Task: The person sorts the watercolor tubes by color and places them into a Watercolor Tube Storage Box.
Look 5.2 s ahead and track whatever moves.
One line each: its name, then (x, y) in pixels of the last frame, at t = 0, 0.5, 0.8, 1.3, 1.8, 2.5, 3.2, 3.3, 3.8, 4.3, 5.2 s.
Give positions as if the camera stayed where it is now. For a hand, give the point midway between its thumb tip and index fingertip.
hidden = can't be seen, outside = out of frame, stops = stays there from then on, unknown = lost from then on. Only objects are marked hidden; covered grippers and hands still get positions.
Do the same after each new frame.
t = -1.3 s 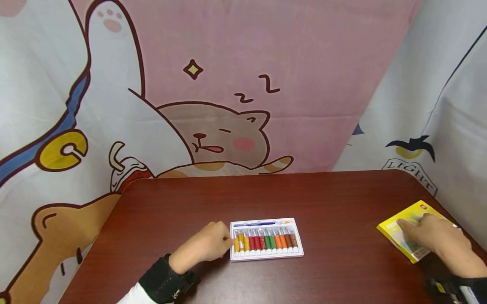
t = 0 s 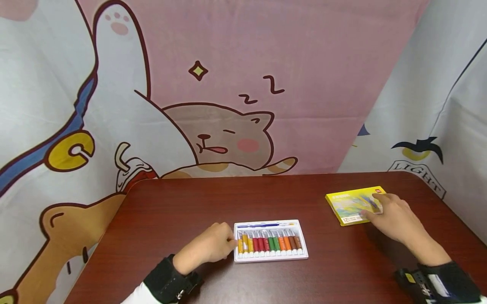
yellow watercolor box sleeve: (359, 205) (358, 205) (343, 203) (323, 200) (306, 200) (285, 199) (275, 199) (275, 199) (273, 200) (254, 201) (231, 211)
white tray of watercolor tubes: (270, 241) (270, 241) (270, 241) (270, 241) (270, 241) (270, 241) (270, 241) (270, 241) (273, 240) (280, 241) (316, 236)
left hand: (234, 251) (233, 251) (233, 251) (234, 250) (238, 243) (250, 211) (256, 202) (256, 203) (251, 205) (232, 207) (208, 217)
right hand: (370, 208) (370, 212) (357, 210) (338, 207) (322, 208) (303, 211) (294, 214) (297, 214) (310, 241) (313, 241) (347, 236)

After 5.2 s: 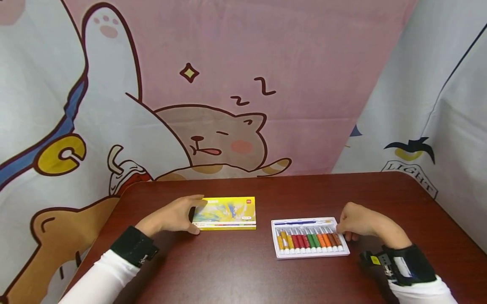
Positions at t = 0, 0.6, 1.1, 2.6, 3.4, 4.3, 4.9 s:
yellow watercolor box sleeve: (224, 213) (223, 214) (228, 217) (237, 221) (239, 222) (242, 222) (245, 223)
white tray of watercolor tubes: (309, 237) (316, 233) (311, 222) (300, 221) (296, 221) (286, 221) (278, 222)
left hand: (202, 219) (192, 215) (197, 222) (206, 226) (208, 228) (211, 229) (214, 230)
right hand: (340, 236) (345, 230) (340, 224) (326, 223) (323, 221) (312, 220) (306, 221)

